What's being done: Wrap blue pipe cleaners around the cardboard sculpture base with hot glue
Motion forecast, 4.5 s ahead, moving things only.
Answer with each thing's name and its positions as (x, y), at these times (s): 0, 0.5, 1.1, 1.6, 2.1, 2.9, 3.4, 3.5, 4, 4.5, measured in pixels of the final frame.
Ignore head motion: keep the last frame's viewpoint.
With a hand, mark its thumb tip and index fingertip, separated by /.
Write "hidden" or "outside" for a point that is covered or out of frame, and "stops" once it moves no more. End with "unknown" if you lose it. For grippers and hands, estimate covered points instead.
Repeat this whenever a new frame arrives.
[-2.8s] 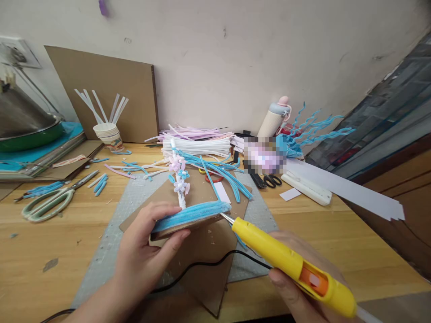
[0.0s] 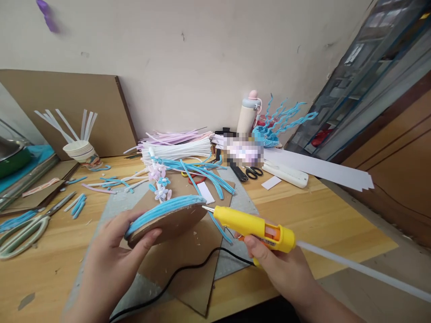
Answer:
yellow hot glue gun: (257, 231) (245, 223) (242, 221) (245, 220) (244, 219) (247, 209) (263, 204) (263, 206) stops
long blue pipe cleaner: (201, 196) (201, 196) (201, 196) (201, 196) (201, 196) (201, 196) (201, 196) (201, 196) (200, 200) (89, 153)
right hand: (241, 234)/(241, 233) (234, 233)/(235, 218) (230, 229)/(232, 234) (234, 225)/(240, 241) (232, 227)/(231, 231) (237, 218)/(241, 235) (263, 207)/(262, 216) (264, 207)/(273, 223) (221, 224)/(223, 228) (211, 223)/(209, 230)

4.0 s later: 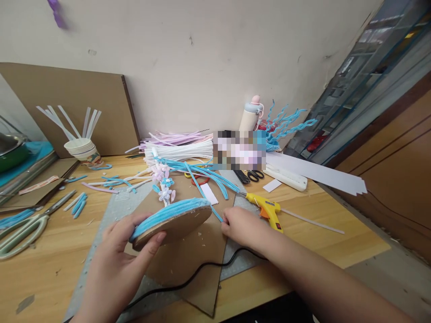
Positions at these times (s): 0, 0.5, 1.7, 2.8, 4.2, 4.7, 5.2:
round cardboard sculpture base with flower stem: (172, 222) (177, 222) (180, 225) (179, 222) (163, 229) (161, 231) (159, 232)
long blue pipe cleaner: (207, 201) (112, 151) hidden hidden (124, 279) (126, 276) (111, 281)
left hand: (158, 232)/(151, 218) (163, 236)/(154, 209) (146, 296)/(157, 291) unknown
right hand: (226, 225)/(229, 228) (225, 223)/(223, 229) (225, 257)/(218, 253) (205, 220)/(205, 183) (192, 228)/(184, 220) (197, 226)/(182, 233) (197, 227)/(182, 233)

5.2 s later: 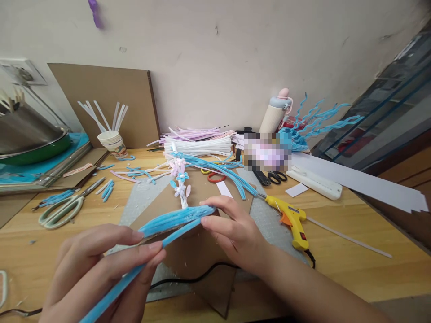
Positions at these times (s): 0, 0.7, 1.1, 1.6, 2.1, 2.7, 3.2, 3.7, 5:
long blue pipe cleaner: (138, 267) (114, 270) (115, 280) (97, 281) (83, 279) (105, 290) (131, 296) (93, 272) (118, 275)

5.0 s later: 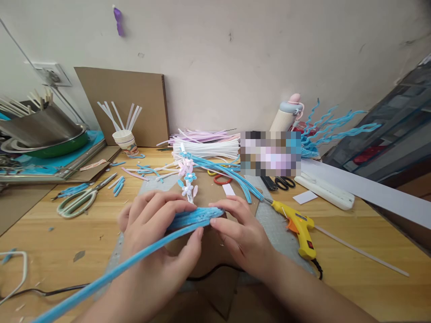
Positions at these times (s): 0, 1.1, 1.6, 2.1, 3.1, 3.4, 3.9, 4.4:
long blue pipe cleaner: (131, 262) (125, 266) (106, 269) (87, 246) (115, 250) (135, 237) (151, 231) (153, 228)
left hand: (193, 221)/(196, 213) (192, 220)/(195, 214) (168, 238)/(157, 208) (133, 266)/(154, 254) (163, 229)/(170, 233) (162, 229)/(169, 234) (154, 235)/(168, 232) (171, 222)/(167, 237)
right hand: (225, 225)/(210, 227) (210, 220)/(205, 210) (204, 215)/(199, 207) (205, 215)/(200, 209) (211, 214)/(206, 208) stops

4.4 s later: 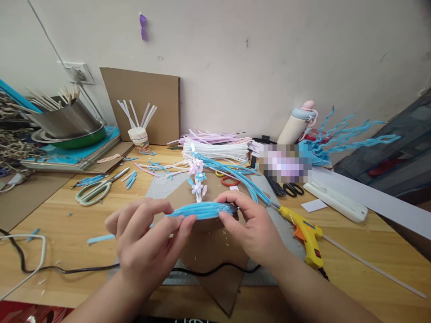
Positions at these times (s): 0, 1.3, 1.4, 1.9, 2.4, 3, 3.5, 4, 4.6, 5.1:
round cardboard sculpture base with flower stem: (200, 215) (205, 213) (204, 213) (204, 212) (206, 214) (205, 214) (205, 213) (213, 208) stops
long blue pipe cleaner: (168, 218) (190, 217) (190, 217) (190, 215) (194, 212) (192, 212) (192, 215) (213, 208) (197, 212) (201, 205)
left hand: (184, 214)/(181, 227) (195, 215)/(208, 218) (194, 214)/(207, 218) (191, 214)/(204, 216) (196, 219)/(210, 222) (199, 221)/(212, 223) (199, 224)/(214, 207) (202, 215)/(215, 214) (201, 216)/(197, 191) (216, 210)/(226, 183)
right hand: (220, 212)/(215, 206) (227, 209)/(215, 203) (233, 207)/(216, 202) (231, 209)/(213, 201) (220, 218)/(215, 203) (219, 226)/(212, 210) (224, 212)/(218, 211) (229, 207)/(230, 204) (230, 203)/(226, 198) (237, 204)/(223, 200)

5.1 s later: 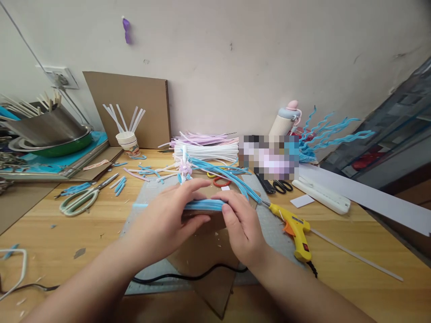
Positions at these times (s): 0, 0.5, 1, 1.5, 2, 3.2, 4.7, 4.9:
round cardboard sculpture base with flower stem: (200, 212) (206, 214) (199, 220) (203, 214) (204, 212) (198, 214) (187, 242) (190, 233)
long blue pipe cleaner: (189, 208) (197, 210) (190, 221) (215, 212) (202, 215) (193, 214) (176, 288) (132, 251)
left hand: (203, 213)/(212, 185) (194, 222)/(194, 199) (187, 228)/(186, 216) (204, 221)/(225, 210) (200, 222)/(212, 205) (198, 220)/(204, 201) (129, 295)/(125, 284) (179, 238)/(189, 224)
right hand: (224, 205)/(210, 202) (238, 206)/(224, 207) (236, 215)/(220, 212) (232, 210)/(217, 206) (235, 205)/(214, 204) (240, 174)/(216, 203) (223, 259)/(195, 237) (214, 240)/(202, 227)

